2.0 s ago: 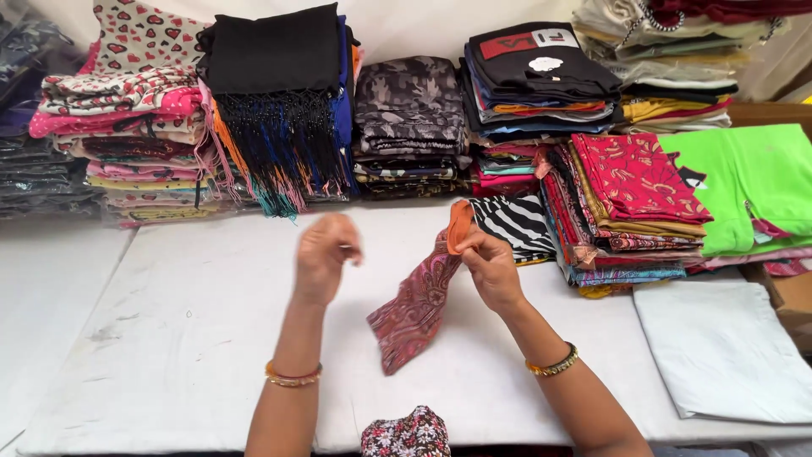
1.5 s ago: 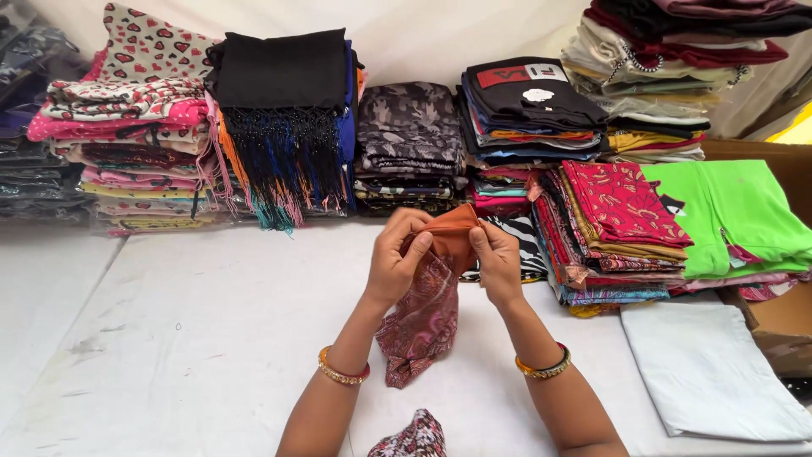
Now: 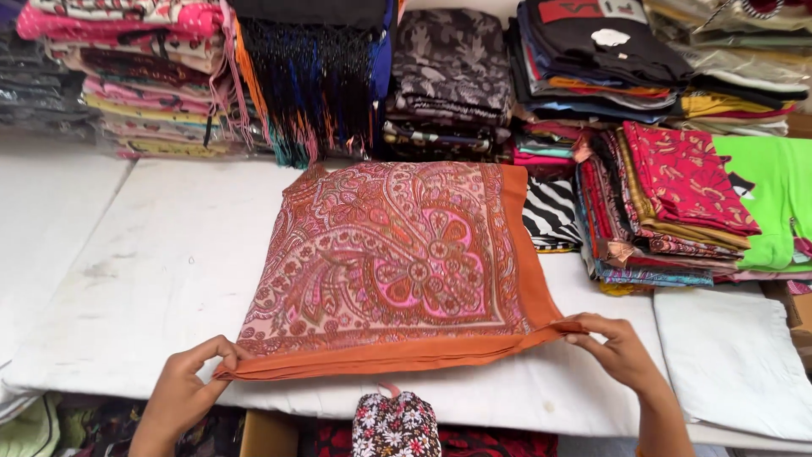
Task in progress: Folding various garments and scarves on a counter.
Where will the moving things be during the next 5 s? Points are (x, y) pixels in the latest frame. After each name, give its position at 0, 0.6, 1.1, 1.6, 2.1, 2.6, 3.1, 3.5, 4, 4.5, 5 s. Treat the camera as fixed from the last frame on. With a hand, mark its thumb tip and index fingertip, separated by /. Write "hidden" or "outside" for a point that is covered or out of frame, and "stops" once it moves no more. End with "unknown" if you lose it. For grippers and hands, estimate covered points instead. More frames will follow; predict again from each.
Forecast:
orange and pink paisley scarf: (400, 267) (402, 258) (402, 253) (404, 253) (408, 244) (407, 296) (402, 276) stops
left hand: (229, 377)/(227, 371) (256, 293)/(259, 273) (279, 339)/(303, 305) (262, 320)/(286, 294) (249, 306)/(274, 283) (234, 368)/(253, 354) (257, 268)/(262, 267) (277, 269)/(259, 251) (269, 242)/(260, 246) (375, 265)/(370, 231) (305, 247)/(282, 213)
right hand: (569, 339)/(560, 326) (546, 274)/(544, 264) (532, 317)/(528, 290) (530, 320)/(520, 293) (537, 301)/(532, 286) (592, 342)/(579, 336) (533, 228)/(532, 216) (519, 229)/(528, 215) (521, 223)/(525, 208) (421, 268)/(422, 231) (521, 270)/(534, 243)

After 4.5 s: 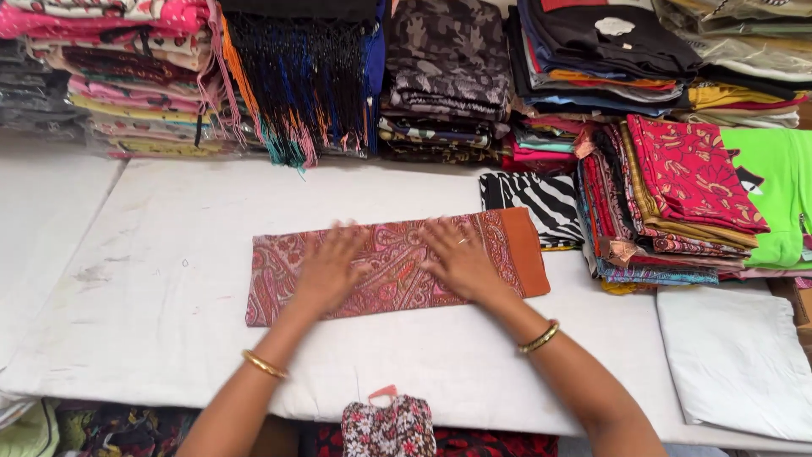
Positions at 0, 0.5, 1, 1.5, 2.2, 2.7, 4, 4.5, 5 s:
orange and pink paisley scarf: (396, 267) (396, 267) (420, 273) (352, 276) (353, 282) (352, 278) (406, 269) stops
left hand: (371, 264)/(366, 228) (301, 246)/(276, 212) (410, 236)/(417, 224) (383, 222)/(400, 219) (300, 236)/(279, 211) (285, 287)/(236, 252) (424, 294)/(422, 256) (420, 277)/(416, 245) (380, 269)/(376, 248)
right hand: (419, 266)/(419, 228) (521, 265)/(533, 238) (522, 273)/(545, 239) (416, 269)/(406, 239) (378, 306)/(370, 268) (374, 302)/(370, 256) (435, 244)/(438, 209) (432, 245)/(441, 210) (419, 270)/(426, 220)

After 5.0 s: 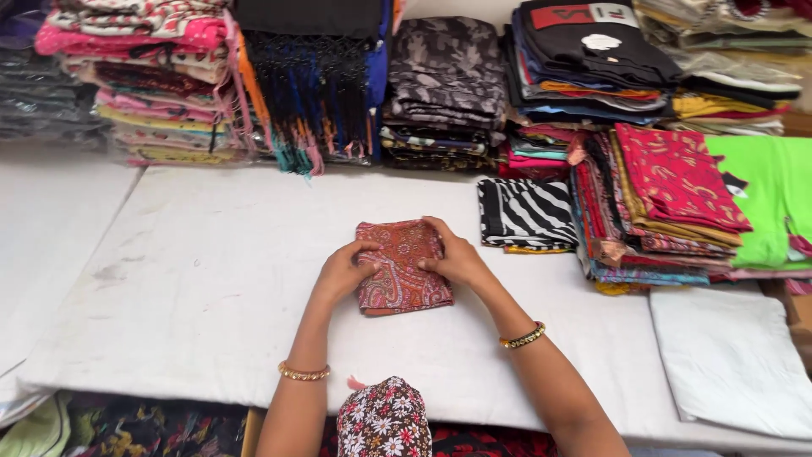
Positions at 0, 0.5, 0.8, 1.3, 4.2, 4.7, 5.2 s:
orange and pink paisley scarf: (401, 267) (512, 219) (541, 211) (576, 198) stops
left hand: (381, 268)/(377, 248) (472, 239)/(471, 181) (514, 217)/(508, 176) (521, 215)/(522, 187) unknown
right hand: (418, 268)/(425, 221) (535, 217)/(526, 187) (568, 209)/(560, 186) (532, 208)/(538, 185) (488, 232)/(485, 226) stops

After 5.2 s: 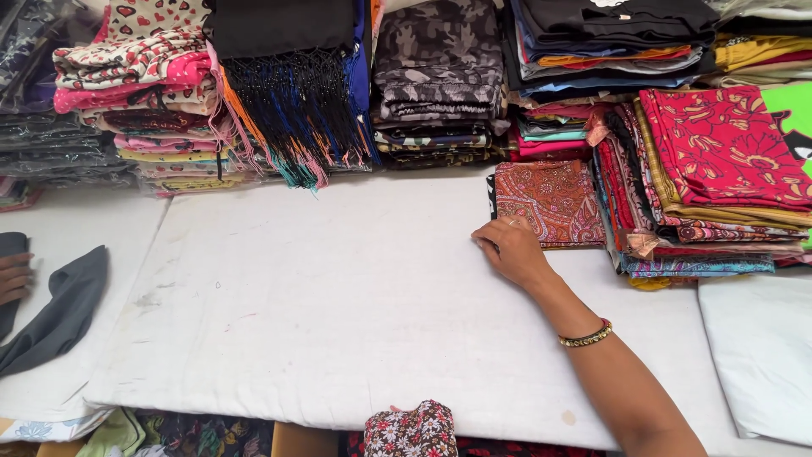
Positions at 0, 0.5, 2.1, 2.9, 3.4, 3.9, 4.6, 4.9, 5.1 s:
orange and pink paisley scarf: (551, 203) (551, 203) (551, 203) (551, 203) (551, 203) (551, 203) (550, 196) (552, 189) (540, 186)
folded zebra-print cloth bundle: (491, 196) (491, 196) (491, 196) hidden hidden hidden (506, 199) (515, 210) (526, 208)
plum T-shirt with white print: hidden (390, 271) (393, 301) (399, 287) (380, 212) (370, 180) (371, 272) stops
blue patterned garment: hidden (319, 226) hidden outside outside hidden hidden hidden hidden
left hand: (117, 452)/(114, 428) (263, 311)/(272, 295) unknown
right hand: (481, 242)/(476, 236) (482, 247)/(479, 237) (453, 268)/(455, 261) (475, 223)/(478, 216) (539, 71)/(544, 74) (573, 173)/(556, 162) (558, 245)/(545, 214) (561, 222)/(548, 206) (567, 212)/(555, 192)

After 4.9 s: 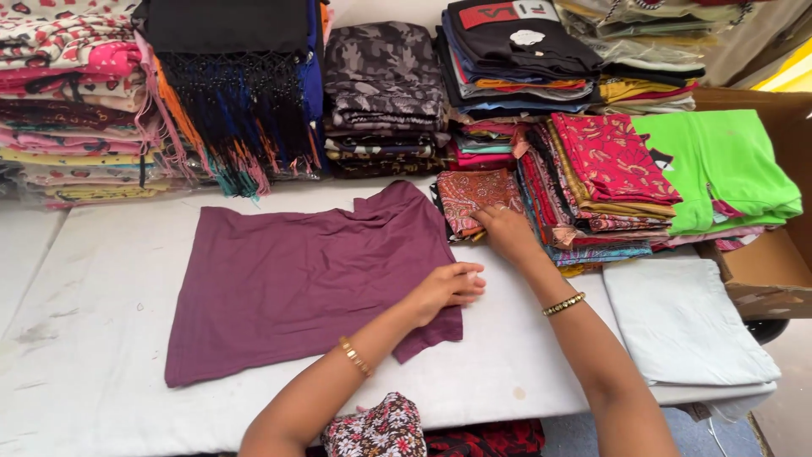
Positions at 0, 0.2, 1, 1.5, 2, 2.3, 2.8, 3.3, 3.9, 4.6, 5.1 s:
orange and pink paisley scarf: (480, 197) (471, 194) (634, 118) (621, 144) (621, 158) (627, 156) stops
folded zebra-print cloth bundle: (447, 218) (457, 215) (569, 165) (570, 174) (567, 191) (570, 182) (578, 164) stops
plum T-shirt with white print: (317, 282) (317, 282) (317, 282) (317, 282) (317, 282) (317, 282) (317, 282) (317, 282) (329, 276) (346, 260) (374, 264)
left hand: (471, 279)/(479, 271) (476, 257)/(476, 246) (507, 97)/(560, 75) (578, 122)/(569, 95) (561, 134)/(574, 99) (631, 186)/(631, 154) (464, 230)/(481, 188) (316, 264)/(321, 233) (243, 228)/(217, 212) (268, 370)/(285, 321) (300, 326)/(292, 291)
right hand: (487, 227)/(475, 214) (492, 218)/(481, 201) (650, 178)/(629, 150) (622, 181)/(614, 162) (629, 215)/(619, 186) (610, 221)/(626, 184) (656, 277)/(671, 256) (449, 241)/(456, 216) (429, 210)/(439, 196) (473, 333)/(457, 307) (518, 259)/(514, 255)

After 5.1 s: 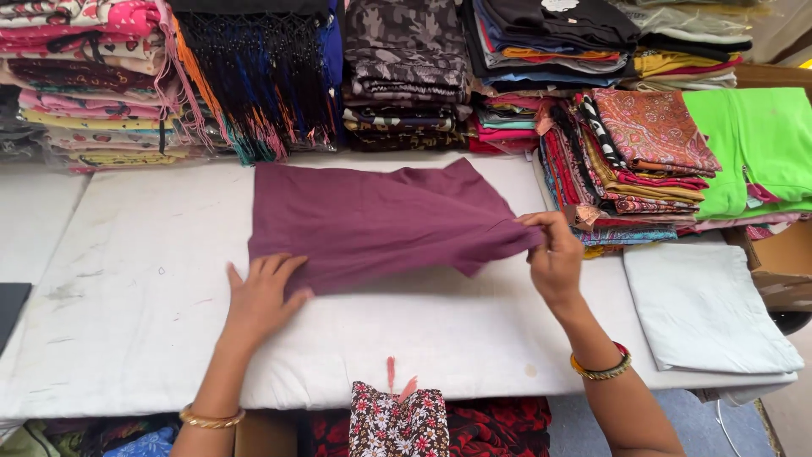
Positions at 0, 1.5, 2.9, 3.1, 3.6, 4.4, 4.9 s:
plum T-shirt with white print: (387, 228) (455, 122) (410, 258) (412, 260) (413, 258) (399, 256) (405, 257)
left hand: (310, 293)/(302, 259) (238, 152)/(239, 139) (296, 324)/(277, 280) (290, 325)/(274, 285) (370, 342)/(367, 286) (307, 211)/(295, 201) (291, 214)/(292, 208)
right hand: (531, 231)/(527, 226) (668, 134)/(659, 124) (546, 301)/(556, 262) (551, 299)/(557, 268) (471, 320)/(461, 271) (496, 189)/(492, 172) (508, 188)/(503, 188)

